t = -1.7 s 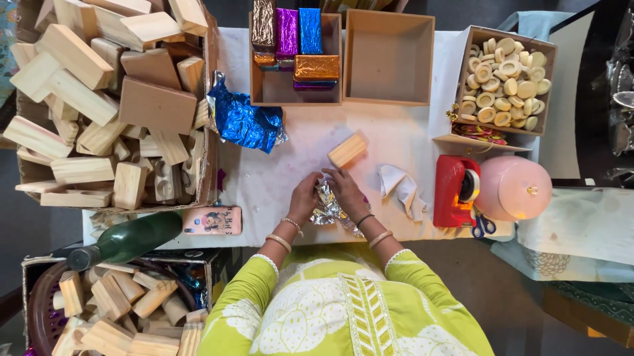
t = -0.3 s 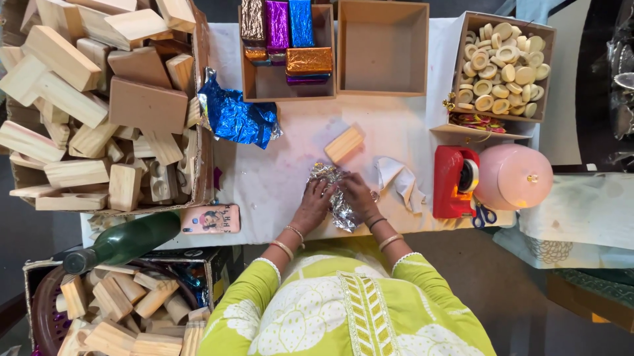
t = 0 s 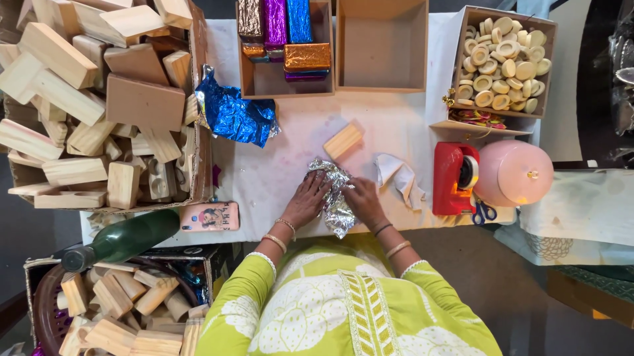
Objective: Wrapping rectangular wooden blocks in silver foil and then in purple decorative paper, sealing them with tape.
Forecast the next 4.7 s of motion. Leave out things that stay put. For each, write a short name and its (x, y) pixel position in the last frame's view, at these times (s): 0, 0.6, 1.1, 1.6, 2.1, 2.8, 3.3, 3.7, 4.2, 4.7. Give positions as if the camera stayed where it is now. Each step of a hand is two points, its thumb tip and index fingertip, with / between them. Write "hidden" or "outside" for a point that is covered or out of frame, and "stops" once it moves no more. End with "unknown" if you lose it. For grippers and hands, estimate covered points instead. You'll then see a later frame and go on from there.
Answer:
purple and silver foil sheet: (334, 196) (331, 188) (332, 186) (333, 185) (333, 184) (323, 183) (322, 181) (323, 163) (323, 162) (325, 168)
rectangular wooden block: (343, 140) (343, 140) (343, 140) (343, 140) (343, 140) (343, 141) (349, 157) (349, 153) (333, 168) (331, 173)
left hand: (324, 201)/(330, 180) (322, 200)/(321, 174) (321, 211)/(322, 204) (313, 208)/(315, 204) (322, 208)/(321, 201) (330, 190)/(344, 173) (335, 197)/(342, 182) (337, 197)/(348, 179) (341, 203)/(347, 189) (334, 211)/(344, 196)
right hand: (345, 193)/(343, 187) (347, 205)/(344, 182) (335, 208)/(331, 187) (334, 214)/(328, 185) (334, 213)/(327, 181) (346, 149)/(347, 120) (349, 171)/(355, 148) (343, 167)/(351, 147) (340, 179)/(324, 160) (343, 180)/(329, 161)

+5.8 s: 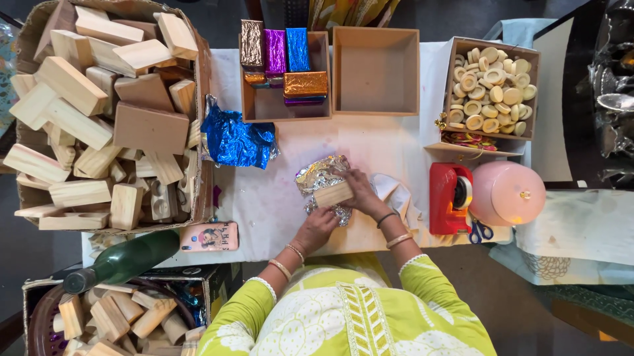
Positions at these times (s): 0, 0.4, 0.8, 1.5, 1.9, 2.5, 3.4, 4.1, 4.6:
purple and silver foil sheet: (324, 185) (330, 199) (334, 205) (334, 200) (334, 200) (341, 199) (343, 193) (332, 196) (335, 196)
left hand: (330, 226)/(337, 219) (320, 179)/(315, 159) (324, 186)/(325, 182) (323, 224)/(332, 212) (329, 224)/(330, 217) (333, 211)/(336, 192) (332, 207)/(336, 191) (329, 228)/(329, 208) (324, 208)/(321, 206)
right hand: (342, 204)/(335, 174) (347, 207)/(347, 180) (345, 208)/(350, 179) (349, 207)/(350, 202) (351, 209)/(351, 205) (362, 207)/(359, 201) (352, 207)/(351, 199) (348, 193)/(352, 188) (346, 192)/(352, 187)

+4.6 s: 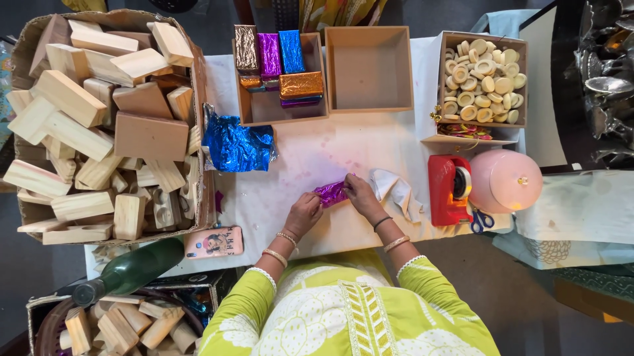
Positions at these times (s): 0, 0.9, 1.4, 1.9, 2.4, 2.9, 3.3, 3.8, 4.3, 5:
purple and silver foil sheet: (332, 194) (336, 188) (339, 188) (338, 187) (345, 164) (339, 164) (331, 165) stops
left hand: (321, 206)/(319, 204) (326, 204)/(331, 194) (330, 205)/(331, 197) (325, 206)/(330, 197) (330, 174)/(336, 169) (327, 176)/(334, 168) (324, 182)/(325, 156) (313, 169)/(309, 166) (333, 184)/(338, 170) (333, 180)/(338, 163)
right hand: (343, 189)/(349, 184) (349, 181)/(354, 180) (349, 183)/(356, 170) (340, 189)/(351, 165) (356, 161)/(358, 156) (353, 161)/(349, 153) (340, 171)/(338, 153) (341, 168)/(338, 154) (344, 165)/(339, 154) (350, 163)/(348, 155)

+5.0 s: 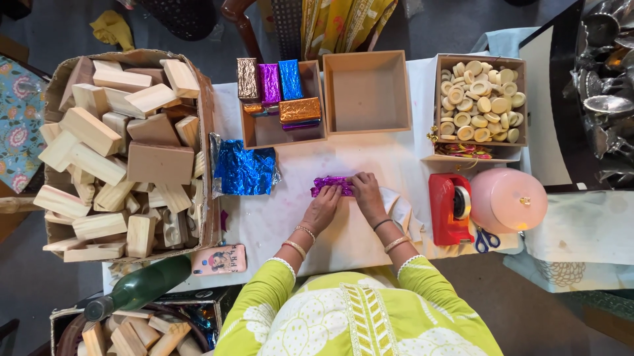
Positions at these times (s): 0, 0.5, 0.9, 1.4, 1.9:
left hand: (334, 202)/(339, 186) (330, 193)/(337, 182) (330, 193)/(334, 190) (330, 187)/(333, 183) (324, 187)/(333, 179)

